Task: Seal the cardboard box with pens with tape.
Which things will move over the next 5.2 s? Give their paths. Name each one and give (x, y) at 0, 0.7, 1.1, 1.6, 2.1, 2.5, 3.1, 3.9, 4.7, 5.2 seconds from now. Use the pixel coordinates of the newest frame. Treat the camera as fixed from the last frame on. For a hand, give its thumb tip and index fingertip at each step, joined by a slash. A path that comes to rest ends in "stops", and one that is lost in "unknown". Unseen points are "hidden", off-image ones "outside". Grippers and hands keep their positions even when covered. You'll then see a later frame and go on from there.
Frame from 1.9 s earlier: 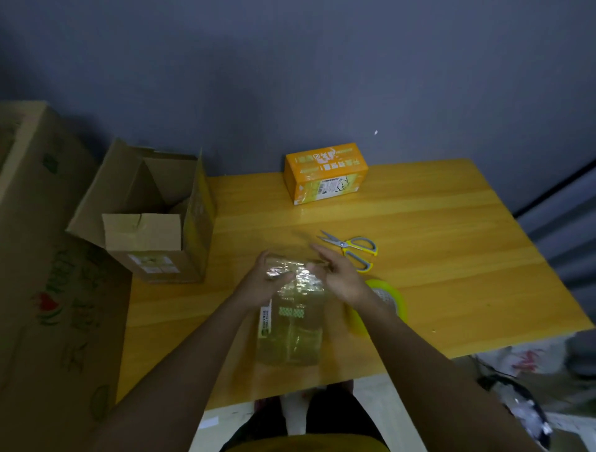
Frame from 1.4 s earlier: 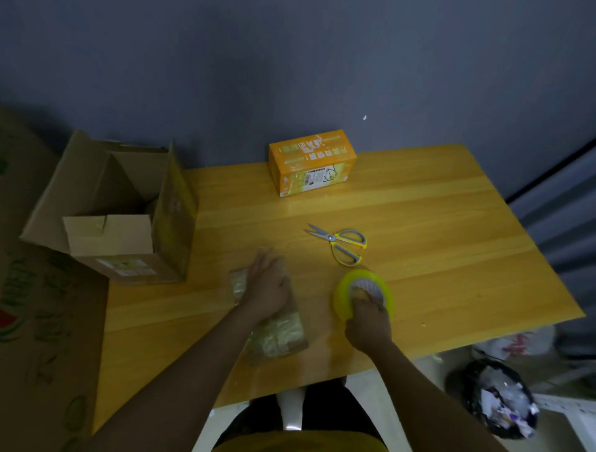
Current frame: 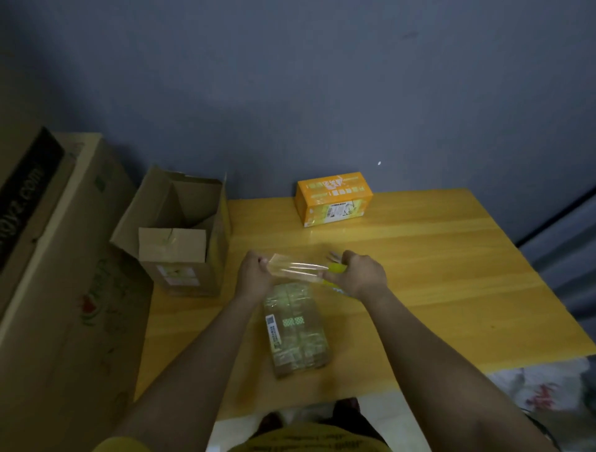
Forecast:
yellowish roll of clear tape: (341, 274) (345, 275) (343, 278) (343, 278) (342, 276) (338, 274) (335, 272) (335, 275) (352, 282) (363, 277)
left hand: (262, 259)/(265, 262) (255, 304)/(259, 307) (255, 303)/(256, 306) (256, 304)/(255, 307) (257, 302)/(253, 308) (256, 301)/(255, 308) (257, 304)/(254, 312) (280, 290)/(271, 279) (278, 292)/(264, 279) (278, 291)/(263, 286)
right hand: (319, 269)/(341, 264) (300, 281)/(314, 275) (301, 283)/(313, 276) (301, 284)/(312, 280) (308, 278)/(309, 278) (304, 281)/(304, 279) (304, 281)/(303, 281) (302, 279)/(318, 275) (325, 282)/(349, 283) (323, 284)/(343, 284)

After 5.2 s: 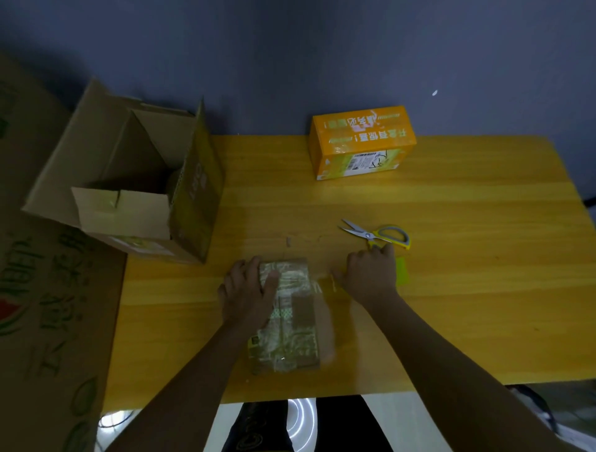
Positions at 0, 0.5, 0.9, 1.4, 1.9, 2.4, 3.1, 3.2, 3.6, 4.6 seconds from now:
small taped cardboard box: (285, 316) (283, 313) (292, 312) (263, 319) (262, 324) (268, 326) (273, 336) (267, 336) (283, 338) (277, 334)
yellowish roll of clear tape: (386, 273) (388, 270) (357, 276) (307, 283) (317, 301) (344, 298) (342, 302) (342, 305) (320, 308) (362, 311)
left hand: (273, 271)/(257, 257) (326, 299)/(281, 252) (306, 293)/(276, 250) (269, 303)/(262, 250) (278, 325)/(274, 260) (277, 321)/(273, 260) (290, 272)/(252, 252) (289, 274)/(268, 266) (267, 277)/(266, 271) (276, 334)/(265, 275)
right hand: (332, 265)/(357, 265) (332, 261)/(352, 262) (333, 261)/(354, 257) (273, 272)/(297, 253) (308, 290)/(326, 300) (315, 282)/(343, 282) (328, 292)/(345, 273) (337, 303)/(356, 305) (298, 293)/(334, 299) (324, 295)/(356, 294)

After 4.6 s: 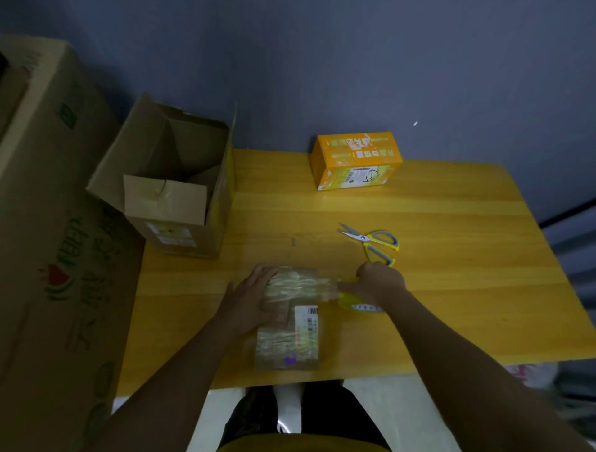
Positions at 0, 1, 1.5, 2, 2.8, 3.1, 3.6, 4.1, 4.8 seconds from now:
small taped cardboard box: (289, 319) (293, 321) (301, 316) (279, 317) (269, 318) (271, 317) (273, 320) (286, 311) (276, 313)
yellowish roll of clear tape: (364, 296) (371, 291) (363, 283) (314, 274) (358, 293) (349, 291) (351, 293) (343, 292) (334, 287)
left hand: (289, 317)/(277, 267) (329, 311)/(304, 258) (321, 297)/(295, 253) (284, 300)/(273, 246) (281, 313)/(273, 256) (281, 312)/(272, 256) (299, 299)/(268, 253) (287, 289)/(270, 254) (280, 300)/(273, 255)
right hand: (332, 282)/(358, 283) (323, 279)/(334, 270) (362, 264)/(379, 284) (284, 248)/(306, 238) (323, 278)/(355, 281) (316, 279)/(346, 279) (314, 280)/(341, 272) (312, 275)/(345, 276) (315, 261)/(335, 272)

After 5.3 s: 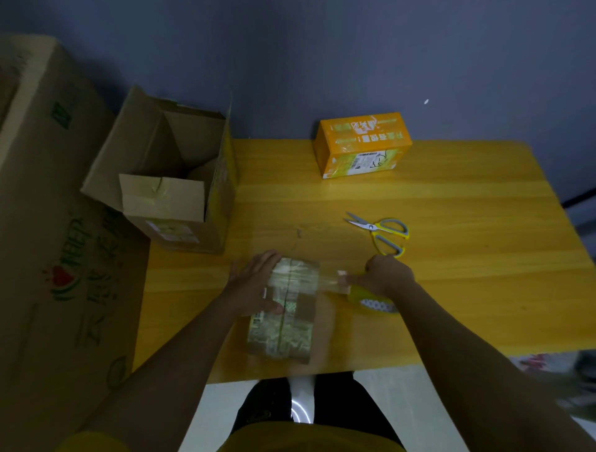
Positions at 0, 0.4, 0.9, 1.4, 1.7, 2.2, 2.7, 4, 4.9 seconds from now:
small taped cardboard box: (284, 308) (286, 308) (285, 304) (297, 293) (283, 291) (285, 295) (283, 296) (285, 307) (292, 306)
yellowish roll of clear tape: (374, 296) (377, 295) (379, 289) (359, 274) (339, 271) (375, 292) (364, 297) (361, 292) (368, 284)
left hand: (288, 307)/(281, 251) (288, 306)/(281, 250) (334, 305)/(285, 257) (313, 280)/(279, 246) (294, 277)/(283, 230) (307, 290)/(298, 236) (309, 283)/(291, 235) (288, 291)/(277, 251) (291, 262)/(276, 242)
right hand: (337, 275)/(369, 279) (335, 279)/(360, 267) (329, 279)/(345, 267) (344, 261)/(364, 273) (309, 254)/(331, 263) (337, 271)/(368, 272) (328, 270)/(361, 275) (327, 271)/(357, 269) (320, 268)/(343, 264)

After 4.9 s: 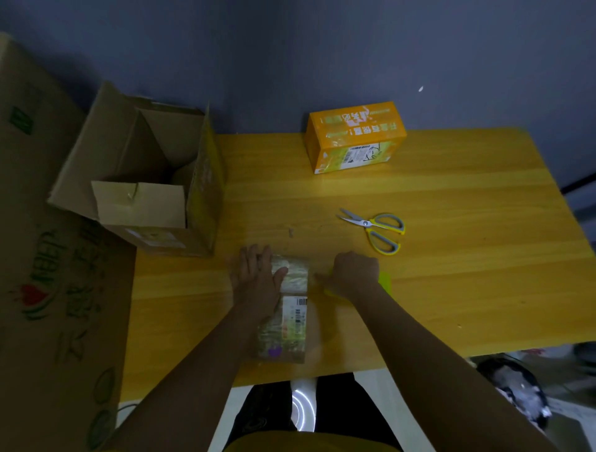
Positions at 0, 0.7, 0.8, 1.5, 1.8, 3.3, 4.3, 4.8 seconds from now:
small taped cardboard box: (284, 309) (293, 299) (296, 300) (274, 308) (272, 309) (286, 233) (287, 230) (285, 226)
yellowish roll of clear tape: (363, 284) (346, 264) (333, 259) (352, 282) (351, 282) (370, 278) stops
yellow-handled scissors: (373, 226) (373, 226) (373, 226) (373, 226) (373, 226) (386, 224) (377, 217) (361, 228)
left hand: (282, 264)/(266, 243) (303, 279)/(272, 238) (297, 284)/(265, 241) (296, 300)/(280, 241) (292, 303)/(278, 242) (317, 246)/(297, 228) (354, 264)/(296, 222) (357, 268)/(294, 219)
right hand: (313, 269)/(336, 264) (328, 246)/(350, 260) (305, 244)/(330, 246) (320, 257)/(334, 256) (323, 271)/(344, 260) (376, 234)/(375, 243) (372, 229)/(390, 216) (360, 232)/(372, 222)

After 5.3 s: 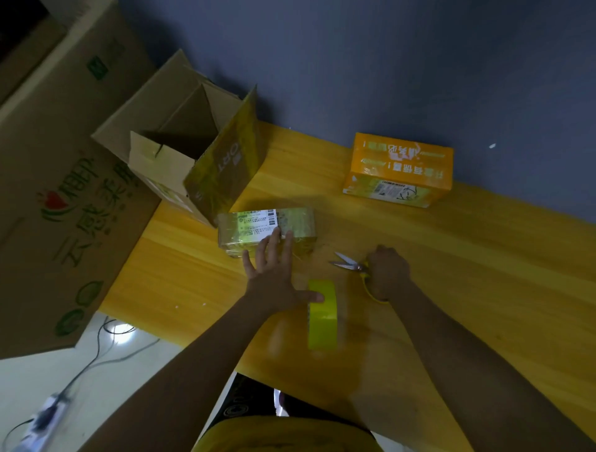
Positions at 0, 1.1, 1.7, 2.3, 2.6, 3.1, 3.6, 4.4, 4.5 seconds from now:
small taped cardboard box: (267, 231) (266, 238) (241, 237) (241, 237) (253, 231) (259, 246) (297, 276) (310, 281) (310, 281)
yellowish roll of clear tape: (322, 314) (335, 298) (324, 275) (281, 299) (256, 300) (287, 304) (324, 369) (361, 359) (362, 356)
left hand: (325, 297)/(287, 228) (310, 252)/(302, 237) (326, 228)/(326, 232) (256, 198)/(259, 203) (258, 207)/(253, 213) (252, 227)/(247, 232) (287, 268)/(283, 274) (263, 266)/(260, 272) (264, 268)/(263, 272)
right hand: (367, 266)/(371, 260) (343, 287)/(333, 278) (330, 271)/(334, 239) (291, 253)/(304, 252) (278, 255)/(281, 255) (291, 262)/(294, 260) (322, 313)/(333, 315) (342, 310)/(373, 341) (342, 310)/(373, 339)

